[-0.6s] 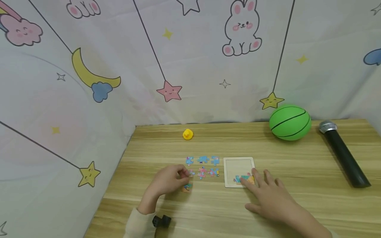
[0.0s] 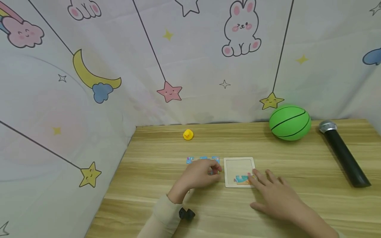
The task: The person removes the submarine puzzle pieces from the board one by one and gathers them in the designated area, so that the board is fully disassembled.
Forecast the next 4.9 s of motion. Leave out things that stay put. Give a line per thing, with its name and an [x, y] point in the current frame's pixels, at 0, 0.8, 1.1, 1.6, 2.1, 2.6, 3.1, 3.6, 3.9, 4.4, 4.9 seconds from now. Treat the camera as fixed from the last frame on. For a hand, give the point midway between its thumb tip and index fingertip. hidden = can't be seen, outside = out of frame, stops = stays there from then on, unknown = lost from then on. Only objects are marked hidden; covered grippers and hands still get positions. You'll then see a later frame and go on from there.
blue and orange puzzle piece: [241, 179] [242, 180] [242, 180] [242, 179] [242, 179] [237, 181] [219, 181] [203, 184] [200, 186] stops
left hand: [216, 174] [233, 179] [233, 179] [232, 178] [232, 177] [228, 177] [211, 177] [195, 179] [193, 181] [195, 178] [211, 174]

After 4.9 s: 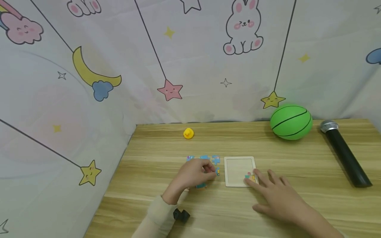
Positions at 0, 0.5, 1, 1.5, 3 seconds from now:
left hand: [211, 173] [234, 174] [241, 176] [241, 176] unknown

